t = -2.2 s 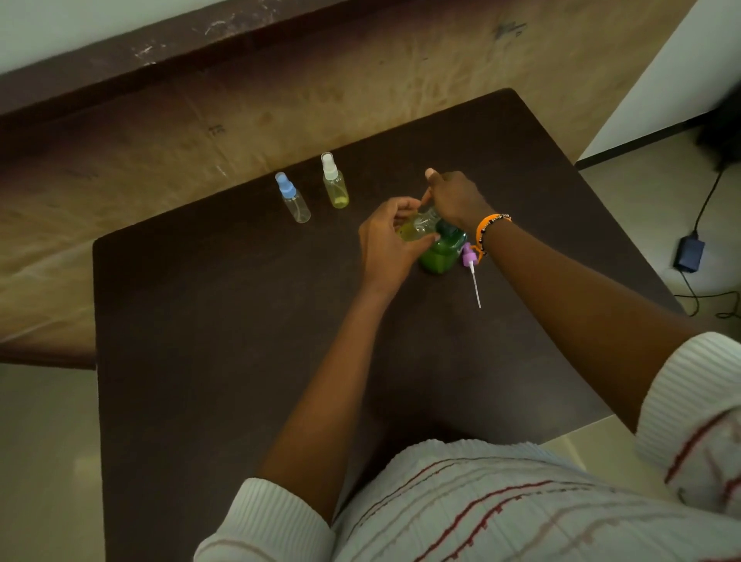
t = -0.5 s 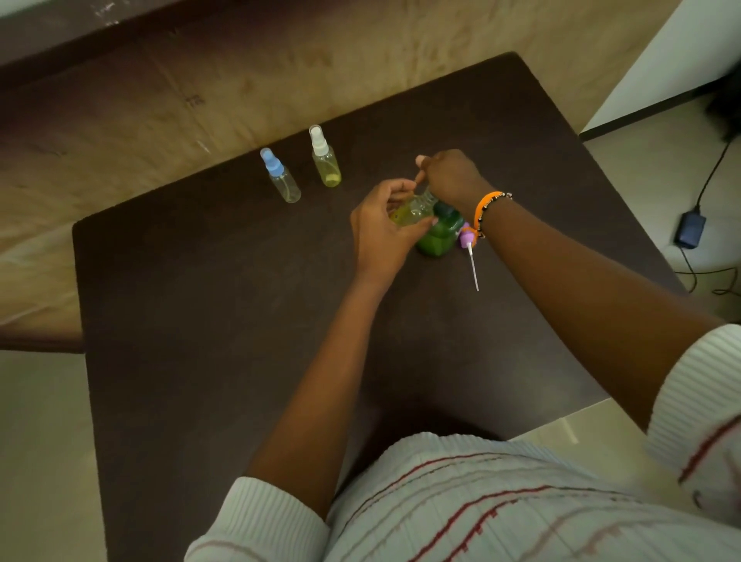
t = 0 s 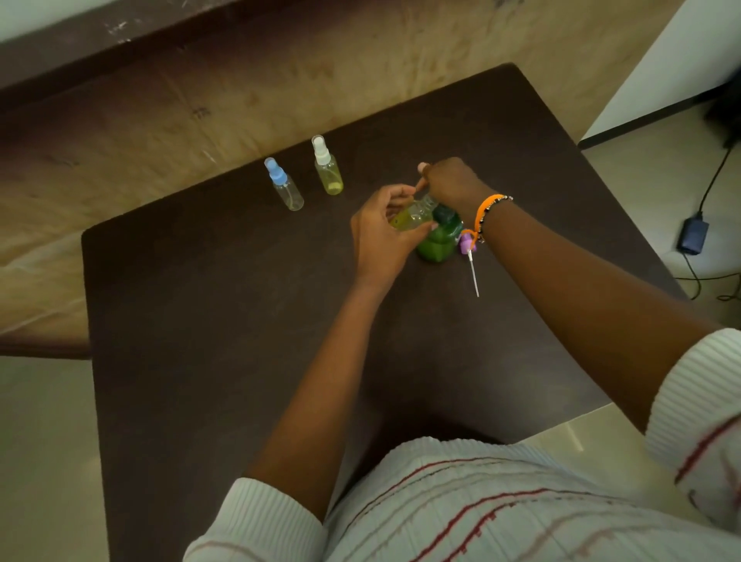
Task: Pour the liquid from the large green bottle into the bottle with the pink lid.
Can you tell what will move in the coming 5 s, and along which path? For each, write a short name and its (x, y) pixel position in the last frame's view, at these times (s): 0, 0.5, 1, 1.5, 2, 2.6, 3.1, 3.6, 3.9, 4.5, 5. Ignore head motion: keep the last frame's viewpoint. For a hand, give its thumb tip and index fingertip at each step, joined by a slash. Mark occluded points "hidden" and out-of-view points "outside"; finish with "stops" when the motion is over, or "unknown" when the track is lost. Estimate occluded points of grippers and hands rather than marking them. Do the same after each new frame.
right hand: (420, 167)/(415, 189) (429, 177)/(423, 183) (417, 166)/(417, 191) (416, 164)/(415, 196) (424, 154)/(415, 197) (427, 175)/(422, 186) (426, 170)/(421, 186) (429, 162)/(424, 177) (416, 146)/(424, 176) (440, 169)/(431, 172) (440, 173)/(434, 168)

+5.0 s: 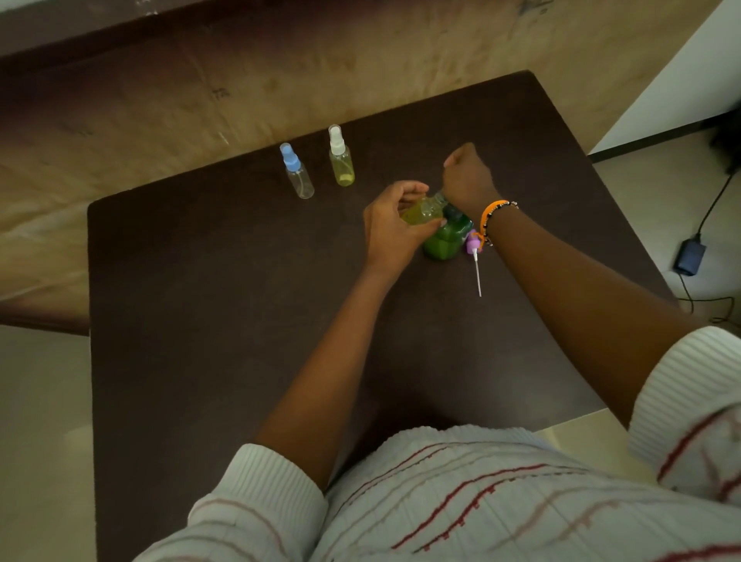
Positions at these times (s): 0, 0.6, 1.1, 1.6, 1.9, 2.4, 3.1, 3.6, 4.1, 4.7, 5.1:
right hand: (453, 170)/(446, 165) (448, 165)/(445, 165) (451, 165)/(445, 165) (449, 170)/(444, 170) (452, 169)/(446, 170) (453, 171)/(443, 170) (444, 168)/(432, 180) (437, 160)/(430, 187) (436, 156)/(431, 185) (438, 161)/(431, 184) (429, 163)/(429, 196)

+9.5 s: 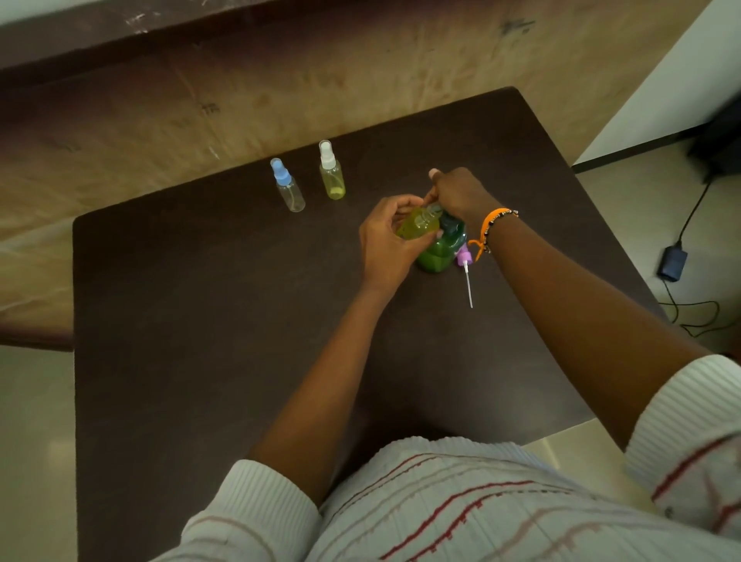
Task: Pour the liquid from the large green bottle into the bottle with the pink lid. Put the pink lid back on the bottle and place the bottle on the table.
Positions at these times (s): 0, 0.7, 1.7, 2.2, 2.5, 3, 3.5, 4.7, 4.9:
clear round bottle with purple label: (418, 222) (418, 222) (416, 228) (415, 226) (414, 226) (414, 232) (411, 245) (387, 266) (382, 263)
pink spray lid with tube: (463, 256) (463, 256) (463, 256) (463, 256) (463, 256) (463, 256) (463, 256) (469, 170) (431, 151)
left hand: (437, 233)/(417, 205) (436, 233)/(415, 205) (434, 235)/(416, 208) (435, 234)/(415, 208) (435, 235)/(416, 208) (436, 238)/(416, 212) (429, 242)/(411, 223) (408, 260)/(384, 231) (404, 258)/(375, 224)
right hand: (428, 171)/(422, 199) (436, 183)/(432, 196) (430, 167)/(427, 193) (430, 172)/(425, 194) (429, 170)/(425, 194) (470, 151)/(443, 184) (458, 254)/(463, 260) (453, 167)/(456, 122) (421, 151)/(424, 96)

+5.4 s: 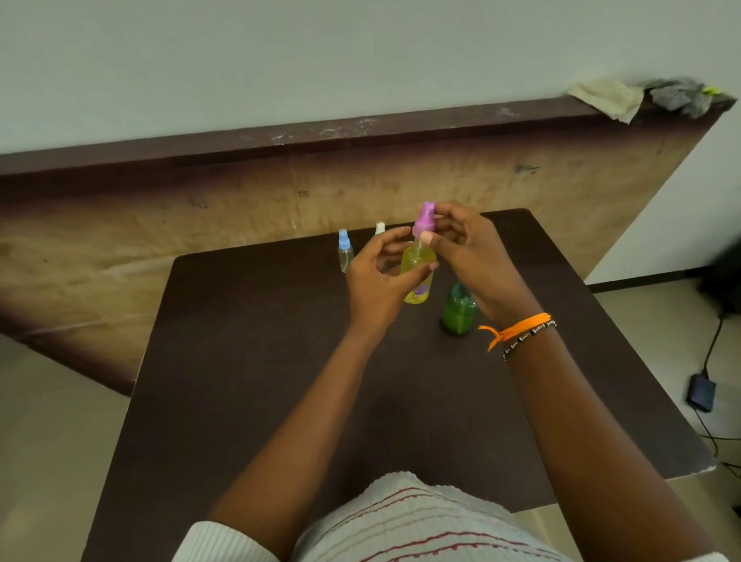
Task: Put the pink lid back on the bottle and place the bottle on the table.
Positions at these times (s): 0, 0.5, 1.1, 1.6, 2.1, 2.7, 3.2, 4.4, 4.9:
clear round bottle with purple label: (417, 273) (404, 220) (392, 191) (387, 189) (387, 192) (382, 192) (385, 199) (395, 222) (412, 230)
pink spray lid with tube: (424, 220) (410, 158) (387, 103) (381, 109) (384, 113) (377, 117) (378, 123) (401, 174) (417, 202)
left hand: (433, 265)/(407, 233) (418, 206)/(389, 169) (404, 171)/(366, 120) (399, 169)/(362, 119) (400, 171)/(361, 119) (396, 171)/(353, 119) (398, 172)/(356, 118) (402, 221)/(403, 201) (381, 248)/(376, 236)
right hand: (422, 236)/(418, 210) (409, 181)/(405, 164) (374, 133)/(380, 92) (388, 144)/(386, 92) (384, 141)/(379, 79) (382, 142)/(391, 80) (382, 144)/(375, 112) (394, 195)/(385, 174) (411, 216)/(414, 205)

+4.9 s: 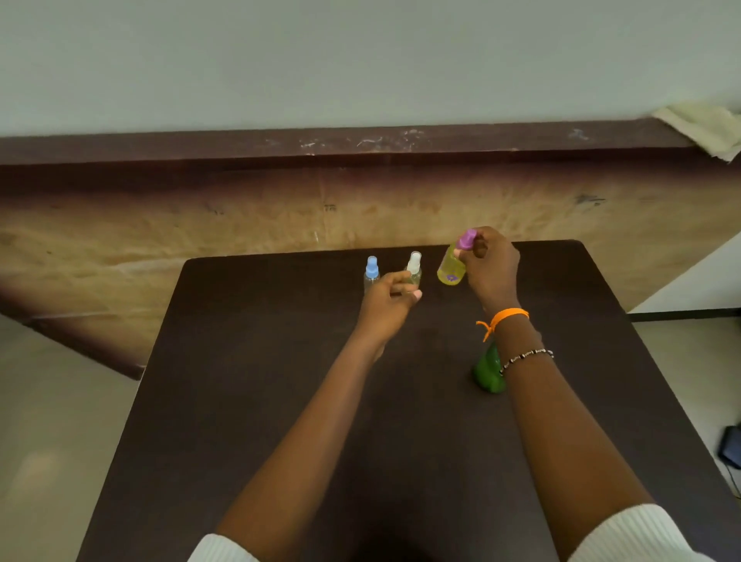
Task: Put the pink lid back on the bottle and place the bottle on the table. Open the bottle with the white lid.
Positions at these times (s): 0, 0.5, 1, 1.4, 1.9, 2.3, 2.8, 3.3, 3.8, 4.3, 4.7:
clear round bottle with purple label: (453, 265) (444, 281) (450, 280) (450, 280) (450, 280) (450, 280) (450, 280) (450, 280) (450, 280) hidden hidden
pink spray lid with tube: (467, 240) (454, 264) stops
slim clear bottle: (411, 280) (411, 280) (411, 280) (411, 280) (397, 294) (409, 320) (441, 336) (441, 325) (424, 304) (451, 339) (448, 342)
white spray lid with tube: (415, 262) (415, 262) (415, 262) (415, 262) (419, 262) (423, 269) (453, 260) (471, 252) (469, 247) (517, 198) (520, 168)
left hand: (417, 292)/(412, 274) (404, 294)/(402, 279) (403, 297)/(400, 283) (389, 303)/(388, 286) (399, 308)/(399, 277) (431, 324)/(406, 288) (464, 345)/(447, 311) (466, 343)/(451, 296) (456, 322)/(439, 274) (462, 357)/(468, 312) (457, 366)/(463, 319)
right hand: (457, 254)/(461, 240) (456, 271)/(452, 261) (456, 269)/(470, 246) (415, 273)/(427, 246) (398, 281)/(413, 270) (404, 280)/(426, 273) (442, 283)/(445, 269) (451, 290)/(459, 256) (439, 278)/(443, 266) (512, 236)/(495, 212) (519, 203)/(506, 184)

